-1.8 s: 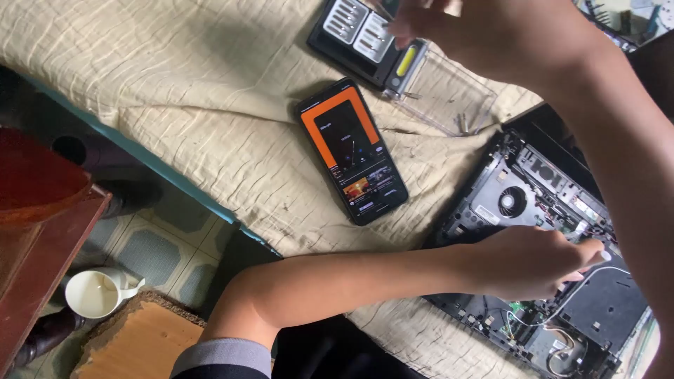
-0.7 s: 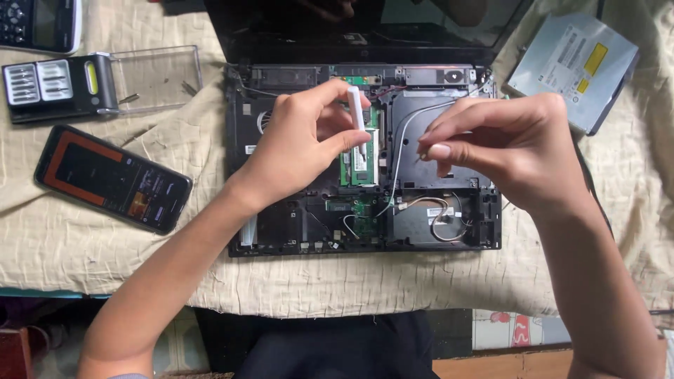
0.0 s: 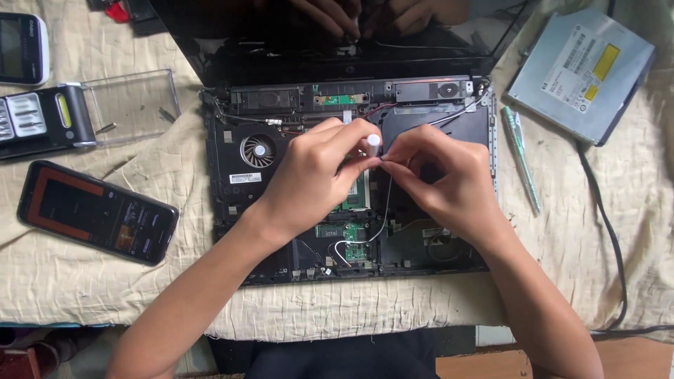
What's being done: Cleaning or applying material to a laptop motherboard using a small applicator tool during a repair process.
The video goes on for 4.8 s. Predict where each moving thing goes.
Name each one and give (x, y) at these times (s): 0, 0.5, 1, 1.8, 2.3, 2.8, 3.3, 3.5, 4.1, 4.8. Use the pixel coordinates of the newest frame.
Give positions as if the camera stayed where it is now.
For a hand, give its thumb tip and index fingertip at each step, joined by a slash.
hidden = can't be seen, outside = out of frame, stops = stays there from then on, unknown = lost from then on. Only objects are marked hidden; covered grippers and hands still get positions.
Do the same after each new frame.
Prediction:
white precision screwdriver: (372, 145) (376, 146) (385, 149) (393, 137) (386, 134) (380, 136) (374, 130) (374, 134) hidden hidden
left hand: (376, 160)/(372, 147) (381, 161)/(372, 147) (380, 162)/(377, 150) (377, 157)/(374, 150) (380, 144)/(373, 145) (363, 152)/(365, 147) (378, 162)/(363, 132) (370, 159)/(370, 134) (336, 153)/(365, 143) (350, 154)/(391, 137)
right hand: (383, 166)/(392, 159) (389, 167)/(394, 171) (388, 169)/(393, 173) (385, 172)/(390, 161) (380, 169)/(388, 171) (384, 173)/(387, 169) (386, 170)/(391, 161) (389, 174)/(392, 166) (391, 170)/(383, 156) (391, 176)/(411, 166)

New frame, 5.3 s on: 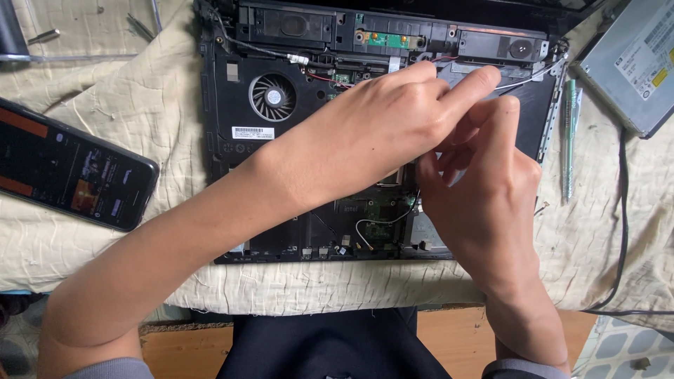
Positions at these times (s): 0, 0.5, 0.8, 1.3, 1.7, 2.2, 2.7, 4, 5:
left hand: (419, 115)/(472, 90) (388, 114)/(462, 92) (407, 112)/(470, 90) (420, 105)/(466, 80) (423, 104)/(463, 75) (440, 109)/(483, 85) (454, 107)/(483, 82) (458, 112)/(483, 69) (481, 121)/(480, 87)
right hand: (437, 155)/(464, 136) (436, 138)/(514, 106) (445, 144)/(509, 113) (439, 157)/(478, 121) (432, 153)/(467, 119) (429, 158)/(480, 142) (441, 165)/(485, 139) (440, 155)/(468, 195) (454, 157)/(478, 170)

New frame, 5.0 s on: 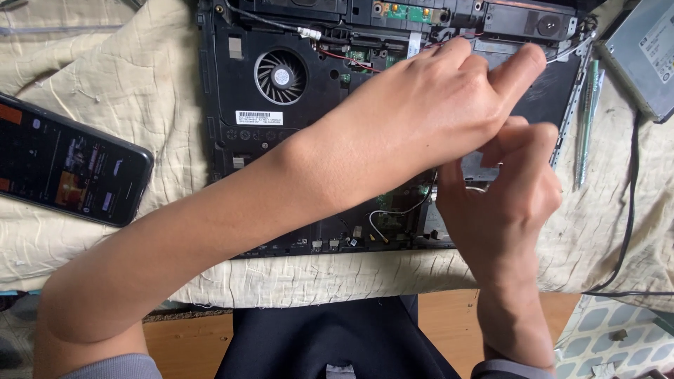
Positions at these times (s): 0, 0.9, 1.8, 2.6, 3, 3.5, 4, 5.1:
left hand: (501, 106)/(506, 68) (463, 84)/(499, 81) (456, 73)/(497, 72) (468, 89)/(512, 80) (479, 98)/(511, 89) (466, 89)/(507, 84) (489, 96)/(514, 80) (470, 100)/(521, 77)
right hand: (468, 144)/(496, 159) (445, 143)/(486, 144) (447, 143)/(489, 161) (451, 148)/(489, 161) (446, 139)/(501, 154) (451, 142)/(504, 158) (449, 140)/(499, 173) (447, 137)/(498, 176)

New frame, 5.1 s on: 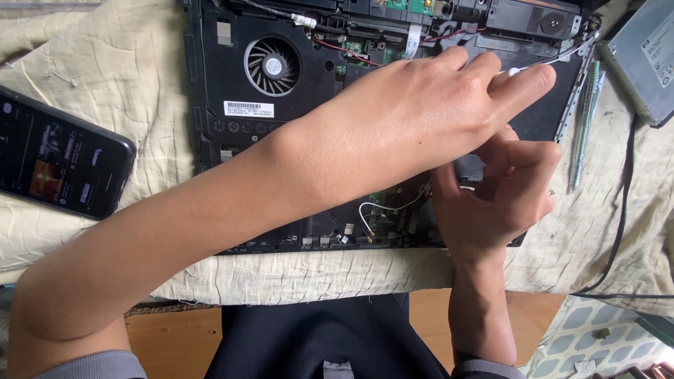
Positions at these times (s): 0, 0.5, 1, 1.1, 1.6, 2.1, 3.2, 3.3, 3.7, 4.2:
left hand: (471, 98)/(526, 75) (463, 101)/(515, 77) (461, 108)/(517, 75) (463, 108)/(515, 76) (476, 94)/(521, 79) (502, 110)/(523, 70) (451, 106)/(467, 127) (458, 109)/(471, 131) (460, 103)/(477, 113) (429, 79)/(472, 88)

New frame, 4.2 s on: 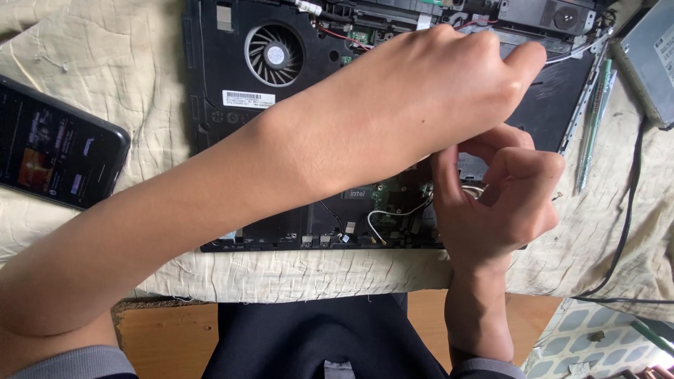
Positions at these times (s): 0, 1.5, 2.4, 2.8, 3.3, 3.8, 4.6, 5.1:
left hand: (437, 74)/(482, 84) (467, 90)/(494, 103) (474, 98)/(488, 108) (463, 91)/(490, 100) (458, 89)/(490, 98) (459, 93)/(491, 97) (472, 96)/(489, 96) (472, 96)/(488, 97)
right hand: (447, 134)/(493, 181) (450, 142)/(499, 164) (445, 143)/(495, 172) (448, 142)/(498, 164) (452, 142)/(497, 158) (452, 140)/(497, 149) stops

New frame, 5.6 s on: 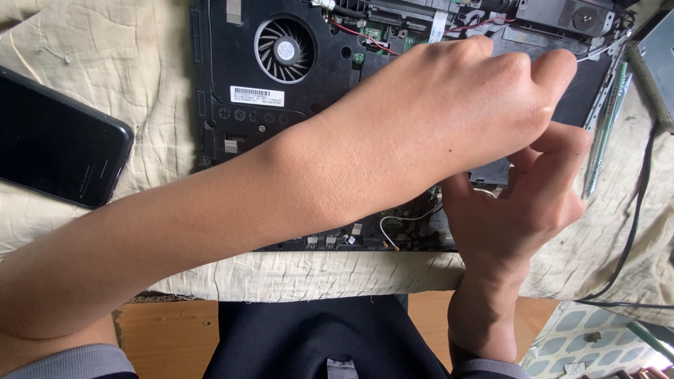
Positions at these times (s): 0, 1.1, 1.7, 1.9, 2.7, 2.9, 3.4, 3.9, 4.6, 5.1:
left hand: (498, 91)/(513, 93) (505, 99)/(512, 99) (511, 98)/(513, 100) (512, 97)/(515, 99) (523, 107)/(518, 100) (523, 102)/(518, 100) (500, 94)/(499, 131) (557, 154)/(599, 145) (486, 89)/(510, 92) (520, 108)/(513, 96)
right hand: (470, 144)/(521, 151) (470, 151)/(523, 149) (469, 149)/(524, 145) (472, 149)/(524, 147) (475, 150)/(526, 148) (476, 153)/(528, 148) (475, 157)/(532, 146) (517, 231)/(561, 199) (470, 135)/(525, 139) (476, 147)/(525, 137)

